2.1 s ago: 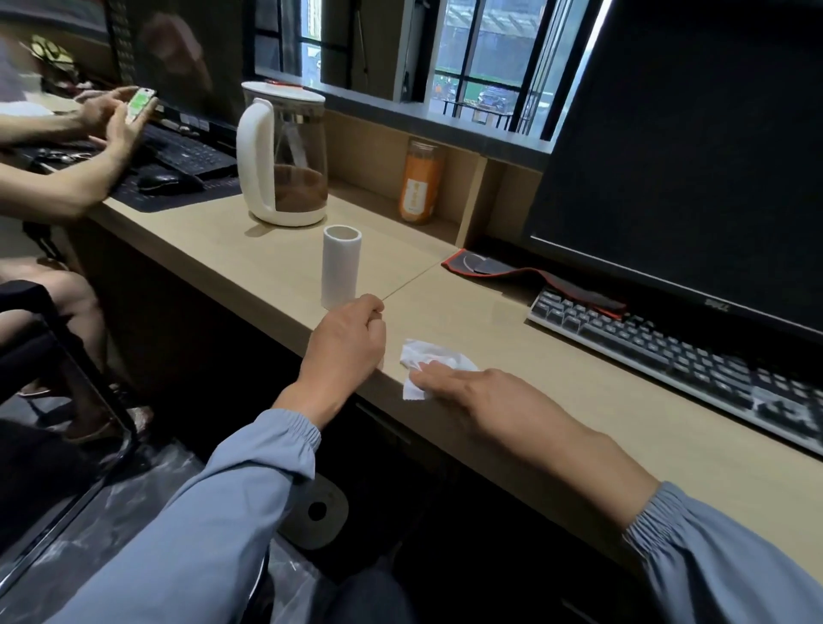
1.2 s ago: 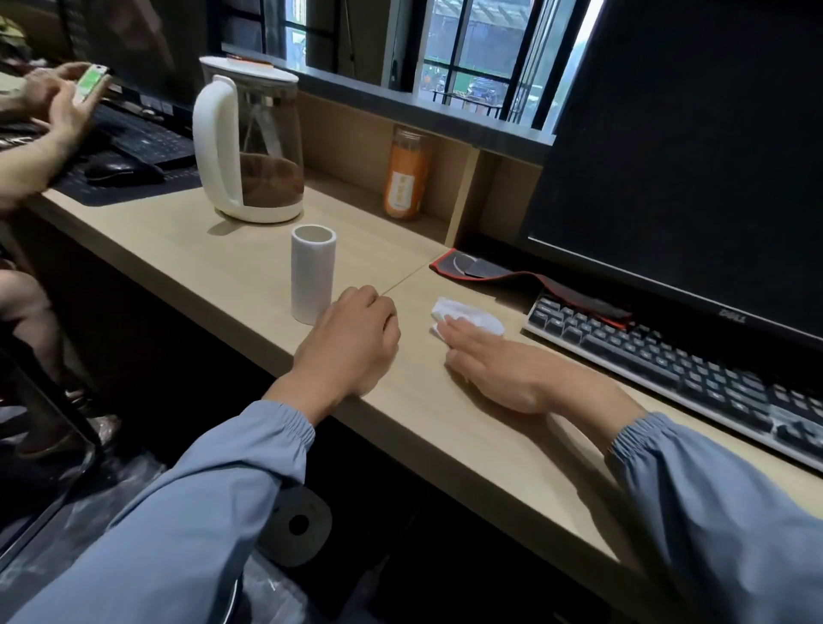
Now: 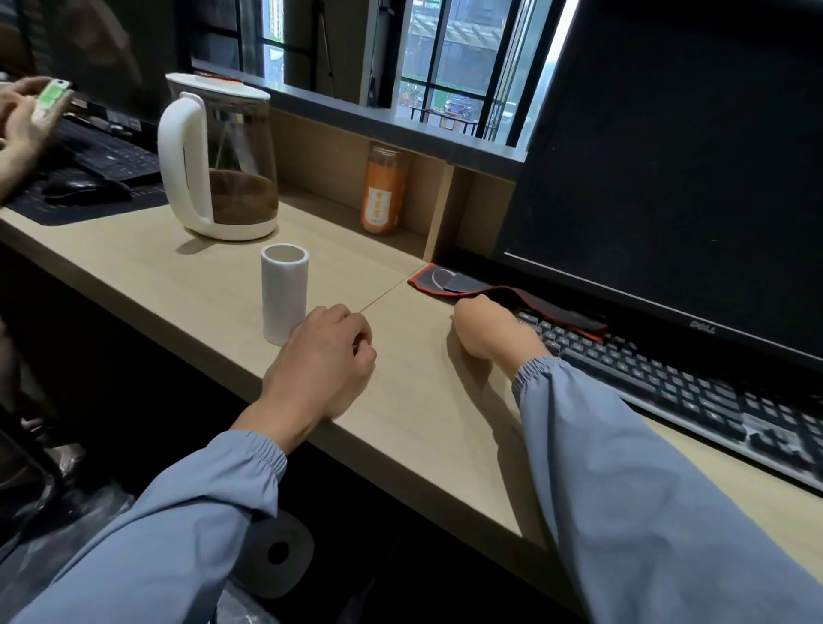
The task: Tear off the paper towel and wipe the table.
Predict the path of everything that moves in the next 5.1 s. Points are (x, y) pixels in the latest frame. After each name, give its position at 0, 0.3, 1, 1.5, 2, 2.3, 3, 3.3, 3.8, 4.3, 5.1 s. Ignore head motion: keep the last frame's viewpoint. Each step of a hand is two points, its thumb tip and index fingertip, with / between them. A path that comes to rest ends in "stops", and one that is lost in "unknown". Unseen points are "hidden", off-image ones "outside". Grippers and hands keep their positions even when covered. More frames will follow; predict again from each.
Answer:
white paper towel: hidden hidden (458, 329) (441, 361) (418, 413) (421, 418) (414, 394) (422, 408) (493, 381) (498, 352) (510, 356)
left hand: (361, 334)/(366, 340) (363, 334)/(367, 339) (362, 336)/(366, 341) (361, 335)/(366, 340) (362, 335)/(364, 340) (364, 335)/(365, 339) (364, 335)/(365, 338) (369, 335)/(366, 336) (408, 348)/(415, 348) (414, 355)/(418, 351) (414, 356)/(416, 349)
right hand: (472, 321)/(467, 325) (475, 325)/(472, 325) (454, 344)/(460, 350) (435, 392)/(433, 389) (442, 456)/(398, 415) (430, 470)/(385, 429) (422, 436)/(390, 405) (418, 432)/(384, 414) (506, 436)/(472, 413) (512, 369)/(491, 359) (528, 377)/(497, 357)

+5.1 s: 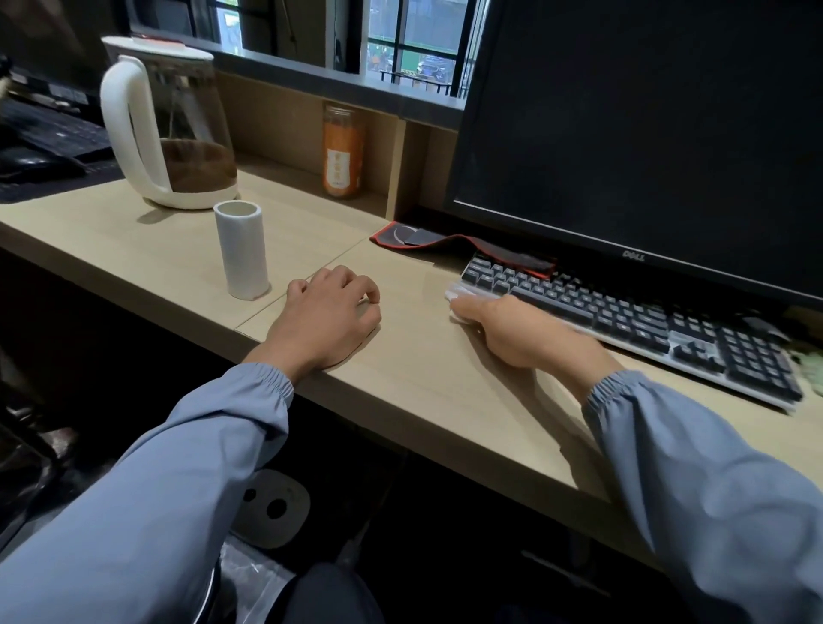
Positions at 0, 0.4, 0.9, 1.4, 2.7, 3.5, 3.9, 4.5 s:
white paper towel: (459, 295) (460, 296) (414, 357) (411, 355) (481, 308) (476, 319) (483, 302) (434, 407)
left hand: (371, 301)/(374, 296) (371, 300)/(375, 298) (373, 303)/(375, 297) (373, 303)/(376, 297) (414, 318)/(385, 310) stops
right hand: (475, 311)/(449, 297) (486, 311)/(459, 308) (425, 392)/(416, 403) (422, 376)/(408, 378) (516, 327)/(507, 336) (483, 327)/(476, 330) (488, 312)/(489, 322) (461, 424)/(440, 427)

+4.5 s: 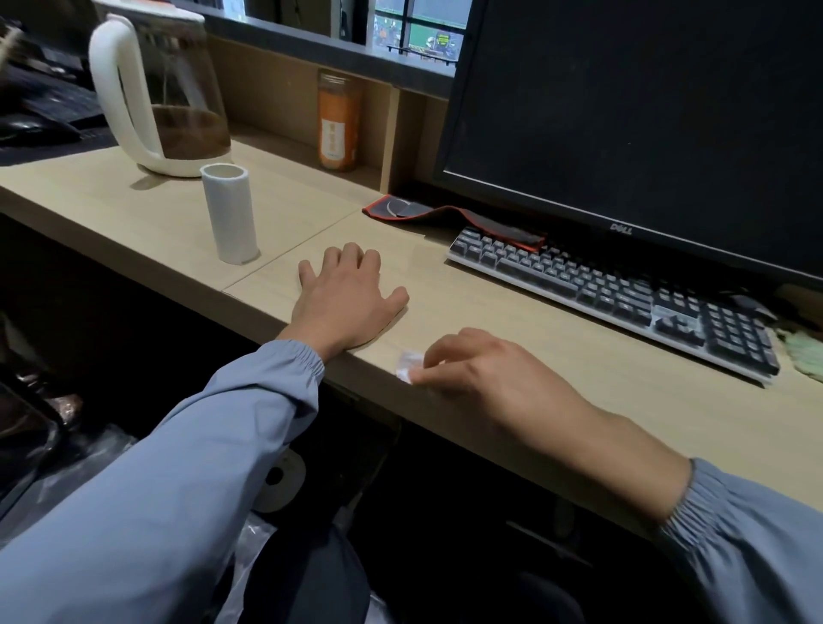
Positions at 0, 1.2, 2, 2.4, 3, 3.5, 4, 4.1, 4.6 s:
white paper towel: (410, 365) (449, 372) (489, 282) (516, 292) (519, 305) (499, 367) (505, 382) (522, 363) (556, 322)
left hand: (398, 286)/(371, 277) (411, 286)/(404, 281) (440, 299)/(429, 290) (439, 299)/(427, 290) (439, 299)/(429, 288) (441, 300)/(429, 288) (440, 301)/(428, 290) (439, 301)/(428, 292) (501, 318)/(494, 306)
right hand: (434, 381)/(416, 385) (470, 396)/(455, 391) (495, 281)/(495, 290) (527, 295)/(523, 306) (520, 313)/(512, 314) (501, 382)/(490, 387) (517, 388)/(506, 394) (523, 377)/(516, 387) (562, 330)/(543, 335)

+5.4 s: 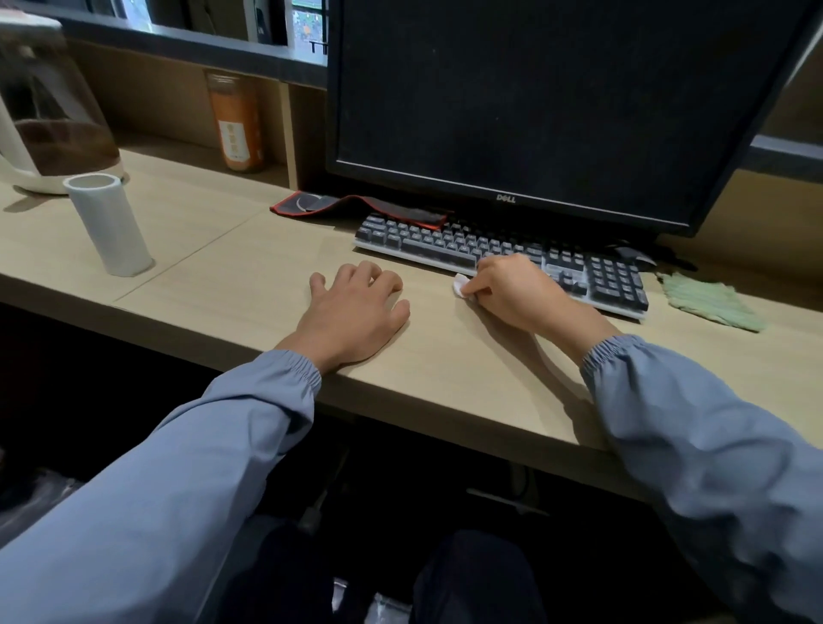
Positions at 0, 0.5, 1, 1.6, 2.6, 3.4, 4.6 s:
white paper towel: (460, 284) (456, 333) (445, 385) (475, 343) (503, 315) (513, 292) (549, 339)
left hand: (404, 297)/(398, 286) (403, 298)/(397, 287) (403, 299)/(396, 290) (430, 294)/(428, 287) (450, 312)/(440, 312) (451, 310)/(440, 309) (477, 318)/(472, 318)
right hand: (465, 289)/(460, 301) (467, 345)/(455, 351) (474, 412)/(455, 409) (496, 347)/(481, 352) (516, 323)/(507, 338) (537, 293)/(529, 305) (576, 354)/(568, 372)

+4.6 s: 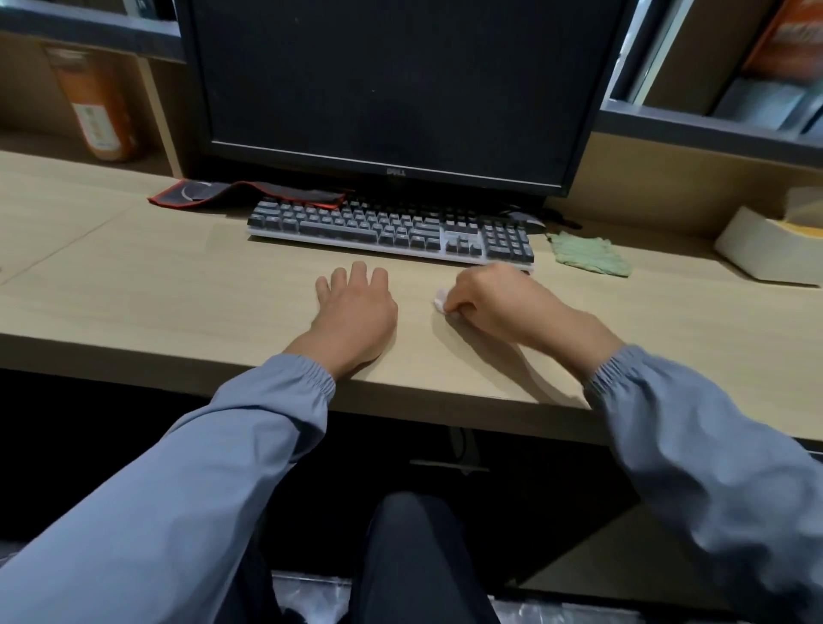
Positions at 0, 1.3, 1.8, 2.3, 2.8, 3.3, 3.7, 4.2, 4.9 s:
white paper towel: (441, 302) (496, 348) (492, 277) (531, 355) (518, 294) (563, 355) (537, 262) (554, 302) (597, 402)
left hand: (375, 292)/(373, 293) (433, 304)/(418, 300) (432, 306)/(417, 304) (439, 305)/(448, 290) (440, 308)/(450, 297) (517, 325)/(504, 306) stops
right hand: (466, 313)/(461, 331) (511, 358)/(503, 366) (522, 284)/(507, 298) (547, 362)/(539, 370) (540, 300)/(525, 307) (582, 362)/(567, 362) (563, 256)/(547, 267) (549, 234)/(530, 240) (628, 409)/(606, 421)

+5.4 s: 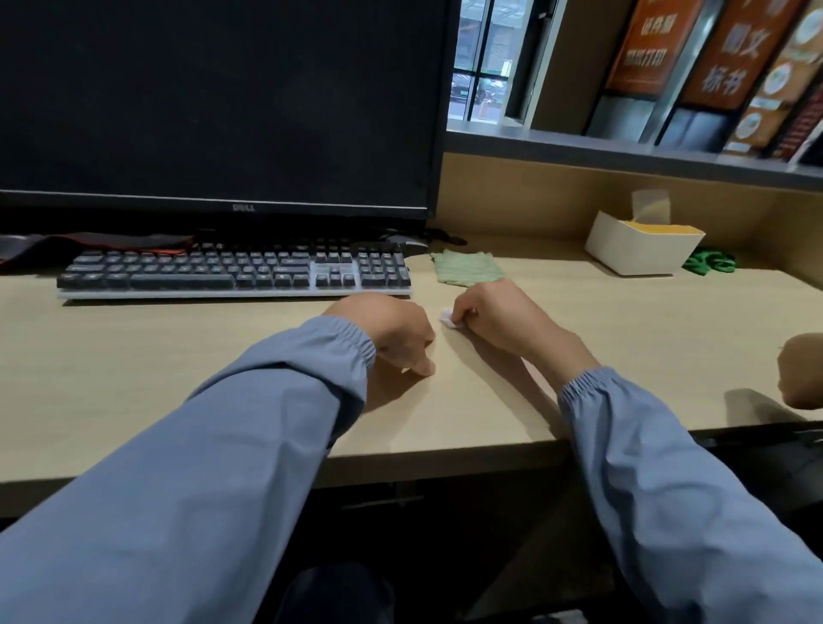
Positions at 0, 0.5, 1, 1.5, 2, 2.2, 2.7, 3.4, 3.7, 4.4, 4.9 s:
white paper towel: (449, 318) (456, 328) (495, 388) (474, 292) (531, 412) (523, 382) (494, 295) (563, 399) (535, 309) (494, 248) (555, 371)
left hand: (434, 362)/(423, 336) (435, 365)/(424, 332) (434, 364)/(420, 336) (432, 365)/(419, 336) (435, 364)/(421, 333) (434, 363)/(422, 330) (434, 365)/(422, 334) (505, 369)/(467, 333) (509, 372)/(475, 329) (503, 366)/(478, 321) (507, 367)/(471, 327)
right hand: (461, 313)/(455, 322) (473, 326)/(462, 331) (510, 382)/(498, 386) (488, 288)/(484, 299) (546, 418)/(543, 427) (532, 377)/(527, 383) (504, 292)/(503, 301) (579, 399)/(569, 398) (555, 304)/(542, 310) (508, 249)/(502, 256) (576, 378)/(564, 377)

